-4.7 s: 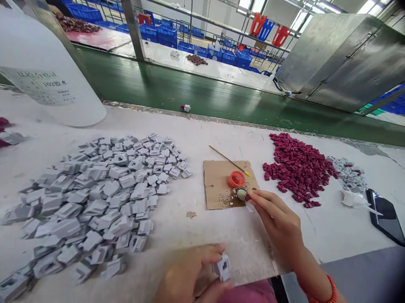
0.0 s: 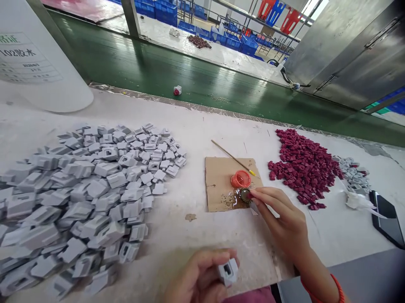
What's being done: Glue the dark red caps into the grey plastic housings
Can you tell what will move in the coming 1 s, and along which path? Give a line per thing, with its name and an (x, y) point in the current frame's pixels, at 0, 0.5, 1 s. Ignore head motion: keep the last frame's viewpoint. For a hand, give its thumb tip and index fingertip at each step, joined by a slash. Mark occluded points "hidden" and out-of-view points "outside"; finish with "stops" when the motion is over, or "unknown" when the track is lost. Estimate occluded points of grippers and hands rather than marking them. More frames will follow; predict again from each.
dark red cap: (250, 195) (250, 195) (258, 224)
right hand: (259, 201)/(250, 193) (257, 200)/(248, 194) (262, 231)/(259, 223)

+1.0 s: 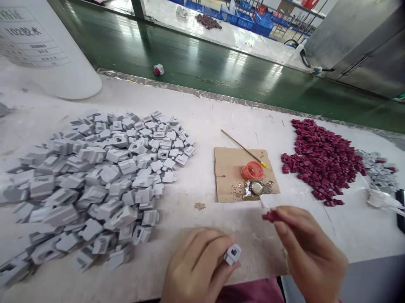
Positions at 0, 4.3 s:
grey plastic housing: (232, 254) (154, 73)
dark red cap: (271, 216) (161, 73)
right hand: (275, 224)/(274, 216) (270, 193)/(260, 186)

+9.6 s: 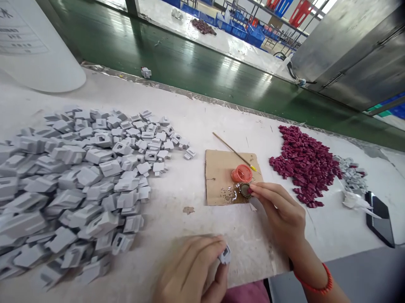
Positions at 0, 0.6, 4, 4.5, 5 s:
grey plastic housing: (225, 255) (223, 246) (181, 70) stops
dark red cap: (251, 190) (250, 190) (186, 74) stops
dark red cap: hidden hidden (256, 193) (250, 192) (266, 204)
left hand: (211, 257)/(226, 249) (215, 250)/(225, 241) unknown
right hand: (258, 195)/(250, 189) (260, 195)/(254, 189) (262, 198)/(257, 192) (256, 197)/(248, 189) (270, 209)/(270, 201)

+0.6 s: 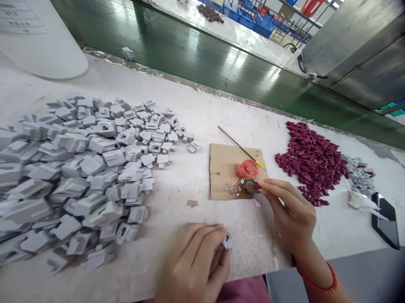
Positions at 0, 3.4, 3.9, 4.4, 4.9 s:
grey plastic housing: (227, 241) (188, 56) stops
dark red cap: (256, 186) (194, 60) stops
grey plastic housing: hidden hidden hidden (229, 262) (226, 252)
dark red cap: hidden (262, 190) (256, 188) (273, 200) (236, 248)
right hand: (266, 191)/(260, 185) (268, 195)/(264, 188) (262, 194)/(254, 185) (276, 206)/(278, 197) (242, 253)/(241, 246)

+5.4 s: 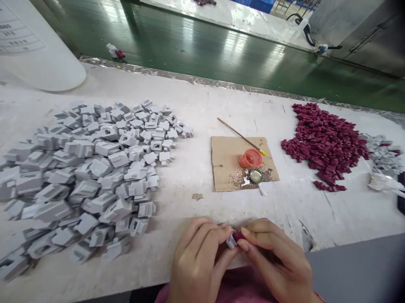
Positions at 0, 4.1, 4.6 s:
grey plastic housing: (232, 241) (129, 50) (129, 50)
dark red cap: (239, 237) (137, 52) (137, 52)
grey plastic housing: hidden (227, 254) (221, 240)
dark red cap: hidden (263, 177) (236, 236)
right hand: (246, 242)/(241, 242) (272, 180)/(263, 174) (250, 239)/(246, 234)

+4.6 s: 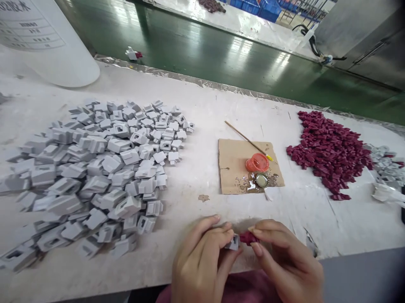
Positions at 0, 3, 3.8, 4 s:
grey plastic housing: (233, 242) (155, 54) stops
dark red cap: (248, 238) (162, 56) stops
dark red cap: hidden (266, 179) (247, 232) (243, 232)
left hand: (232, 245)/(232, 241) (227, 244)/(229, 233) (224, 246)/(226, 227) (227, 243)/(226, 227)
right hand: (256, 243)/(253, 238) (275, 183)/(268, 175) (256, 237)/(252, 230) (249, 237)/(246, 231)

